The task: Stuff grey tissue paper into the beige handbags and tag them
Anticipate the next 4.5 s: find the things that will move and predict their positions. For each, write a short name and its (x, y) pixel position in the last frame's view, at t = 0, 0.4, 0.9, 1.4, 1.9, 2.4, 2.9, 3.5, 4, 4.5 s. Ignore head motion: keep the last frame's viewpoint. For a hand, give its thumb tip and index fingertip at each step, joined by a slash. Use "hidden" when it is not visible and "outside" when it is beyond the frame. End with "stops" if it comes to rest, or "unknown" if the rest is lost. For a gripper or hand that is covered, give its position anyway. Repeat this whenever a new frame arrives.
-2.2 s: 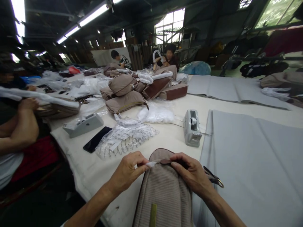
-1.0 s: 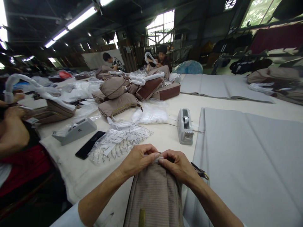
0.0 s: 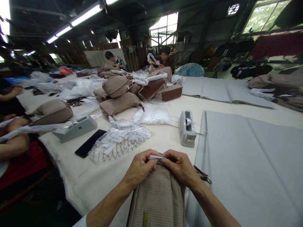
beige handbag with gold zipper: (157, 195) (158, 196) (159, 198) (159, 200) (171, 184) (173, 182) (166, 184) (161, 199) (163, 200) (162, 202)
small white paper sleeve: (156, 157) (155, 160) (160, 165) (156, 167) (158, 168) (159, 169) (162, 168) (163, 167) (161, 168) (165, 171)
left hand: (156, 160)/(161, 158) (156, 162)/(160, 164) (156, 165)/(162, 166) (160, 168)/(160, 173) (158, 168)/(158, 173) (158, 167)/(160, 171) (156, 168)/(160, 171) (161, 174)/(162, 175) (161, 173)/(163, 178) (160, 172)/(162, 178)
right hand: (162, 159)/(161, 161) (162, 161)/(161, 164) (163, 164)/(162, 168) (162, 167)/(161, 170) (198, 130)/(197, 133) (195, 132)/(198, 135) (190, 143)/(193, 145) (167, 169)/(169, 171) (165, 173)/(166, 176) (166, 175)/(167, 174)

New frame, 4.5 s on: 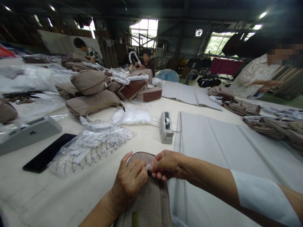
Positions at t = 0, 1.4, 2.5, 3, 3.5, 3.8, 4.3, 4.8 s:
beige handbag with gold zipper: (147, 197) (143, 203) (147, 184) (147, 176) (148, 180) (152, 190) (147, 198) (142, 204)
small white paper sleeve: (148, 167) (144, 169) (140, 171) (146, 159) (159, 151) (162, 158) (150, 165) (140, 164)
left hand: (144, 169)/(146, 174) (144, 168)/(138, 174) (137, 170)/(135, 183) (129, 171)/(130, 186) unknown
right hand: (149, 171)/(151, 170) (142, 173)/(140, 172) (145, 168)/(141, 174) (149, 163)/(145, 167) (141, 161)/(144, 154) (141, 168)/(146, 162) (145, 173)/(145, 166) (147, 177)/(143, 172)

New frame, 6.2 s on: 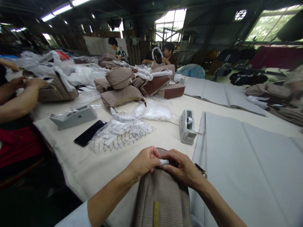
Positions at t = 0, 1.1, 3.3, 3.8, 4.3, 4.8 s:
beige handbag with gold zipper: (162, 194) (125, 95) stops
small white paper sleeve: (164, 162) (157, 153) hidden hidden hidden hidden
beige handbag with wrapped handle: hidden hidden hidden hidden outside (170, 214)
coiled dark strap with white tag: hidden hidden hidden hidden outside (166, 199)

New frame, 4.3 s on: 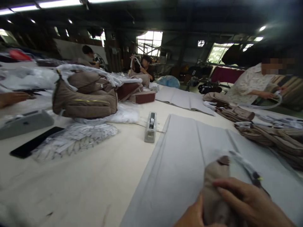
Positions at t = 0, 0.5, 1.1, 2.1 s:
beige handbag with wrapped handle: (220, 192) (106, 207) (104, 200) (96, 185)
coiled dark strap with white tag: outside (109, 195) (123, 162) (115, 150)
right hand: (227, 192)/(218, 186) (153, 222)/(151, 209) (129, 166)/(127, 168) (116, 155)/(116, 159)

